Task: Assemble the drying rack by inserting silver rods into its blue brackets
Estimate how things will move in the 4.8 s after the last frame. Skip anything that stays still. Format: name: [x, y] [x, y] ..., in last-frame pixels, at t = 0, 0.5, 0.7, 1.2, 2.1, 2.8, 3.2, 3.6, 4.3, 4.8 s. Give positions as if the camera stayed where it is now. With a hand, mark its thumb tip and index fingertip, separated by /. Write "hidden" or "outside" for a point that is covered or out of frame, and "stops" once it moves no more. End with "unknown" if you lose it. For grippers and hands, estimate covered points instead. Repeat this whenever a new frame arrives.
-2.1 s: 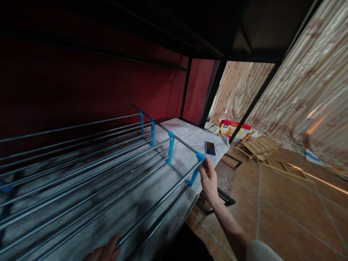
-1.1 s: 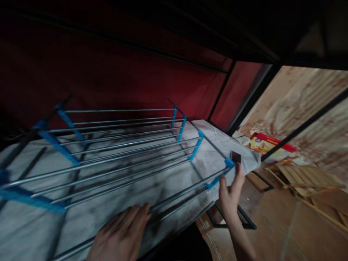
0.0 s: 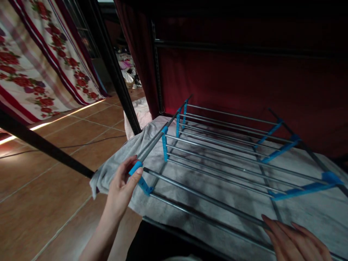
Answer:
silver rod: [231, 212] [227, 212] [226, 212] stops
left hand: [140, 169]/[135, 159] [147, 166]/[144, 164] [146, 167]/[143, 164] [138, 165]/[147, 163] [142, 163]/[149, 161] [143, 163]/[147, 160] stops

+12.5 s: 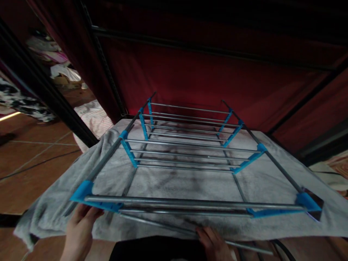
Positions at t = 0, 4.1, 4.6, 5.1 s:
drying rack with blue brackets: [188, 152] [189, 144] stops
silver rod: [193, 233] [183, 184] stops
right hand: [209, 238]/[197, 229] [212, 190]/[212, 184] [214, 189]/[213, 182] [215, 189]/[213, 182]

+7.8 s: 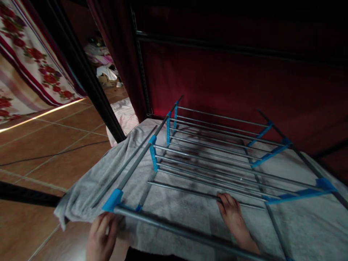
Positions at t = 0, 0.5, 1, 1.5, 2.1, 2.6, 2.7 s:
silver rod: [201, 194] [203, 195] [208, 199] [216, 206] [215, 220] stops
left hand: [117, 221]/[118, 215] [114, 186]/[113, 179] [124, 195]/[125, 187] [137, 214]/[136, 202] [141, 211]/[141, 206] stops
right hand: [220, 203]/[216, 197] [222, 202]/[217, 197] [229, 209]/[223, 205] [236, 220]/[232, 213] [239, 237]/[232, 230] [238, 241]/[233, 232] [239, 241]/[233, 232]

